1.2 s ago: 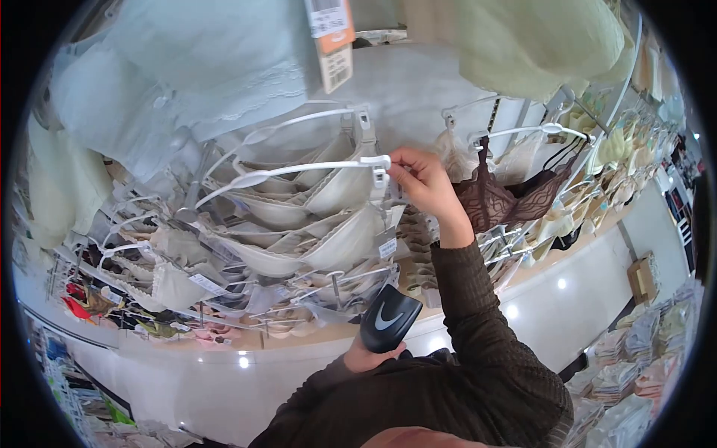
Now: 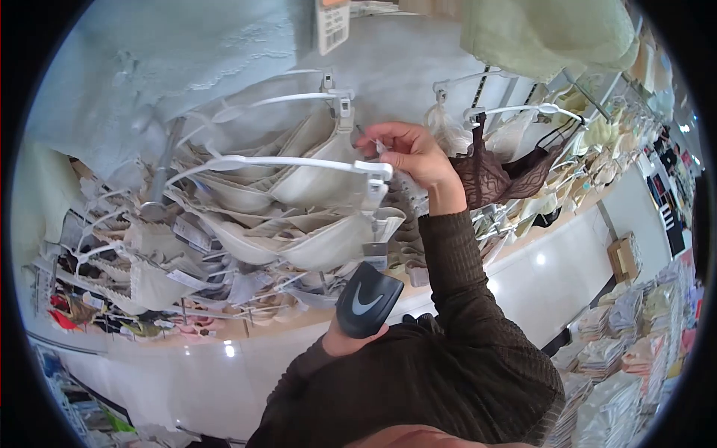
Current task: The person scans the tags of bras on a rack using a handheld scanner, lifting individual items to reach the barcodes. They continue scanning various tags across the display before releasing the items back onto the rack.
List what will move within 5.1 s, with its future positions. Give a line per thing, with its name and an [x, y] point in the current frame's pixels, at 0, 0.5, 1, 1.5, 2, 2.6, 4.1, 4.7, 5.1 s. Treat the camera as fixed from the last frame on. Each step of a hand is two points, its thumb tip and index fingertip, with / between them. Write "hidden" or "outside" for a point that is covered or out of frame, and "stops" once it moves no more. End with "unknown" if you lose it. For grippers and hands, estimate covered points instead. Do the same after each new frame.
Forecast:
black handheld barcode scanner: [367, 300] [415, 283] [415, 254] [418, 262] [414, 278] [413, 287] [404, 286] [403, 292] [396, 298]
grey and white bra tags: [375, 148] [435, 170] [445, 185] [427, 186] [426, 175] [426, 175] hidden hidden hidden
grey bra tag with barcode: hidden hidden hidden hidden hidden [335, 129] [391, 151] hidden hidden
left hand: [379, 325]/[379, 307] [435, 316]/[418, 274] [439, 282]/[431, 273] [442, 288]/[437, 283] [443, 302]/[435, 295] [440, 309]/[433, 304] [431, 310]/[424, 303] [427, 319]/[419, 310] [422, 326]/[411, 306]
right hand: [383, 159]/[367, 131] [408, 157]/[370, 134] [411, 156]/[370, 136] [393, 158]/[367, 147] [366, 114]/[357, 106] [329, 138]/[332, 133] [384, 120]/[363, 128] [359, 134]/[349, 128] [369, 130]/[351, 133]

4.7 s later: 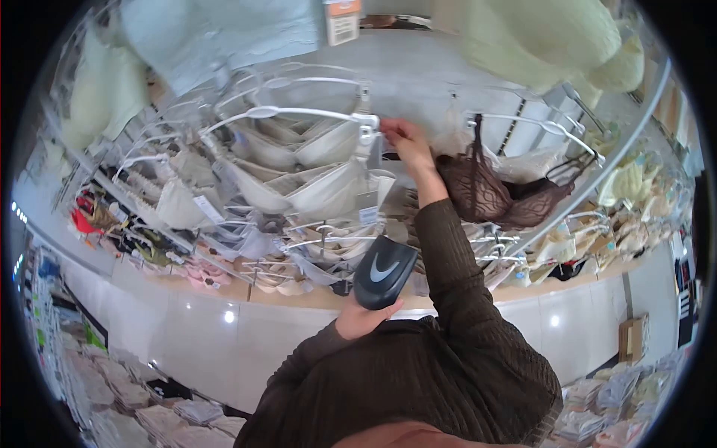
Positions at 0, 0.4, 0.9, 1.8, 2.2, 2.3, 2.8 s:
black handheld barcode scanner: [383, 272] [373, 273] [354, 269] [349, 308] [384, 363] [381, 370] [371, 379]
left hand: [397, 304]/[393, 294] [389, 306]/[385, 286] [365, 301]/[363, 279] [364, 336]/[361, 318] [394, 380]/[390, 367] [394, 389]/[389, 375] [383, 403]/[371, 378]
right hand: [387, 130]/[380, 123] [394, 127]/[382, 128] [418, 191]/[409, 172] [381, 281]/[372, 281] [362, 349]/[356, 348] [362, 353]/[355, 354] [332, 350]/[329, 356]

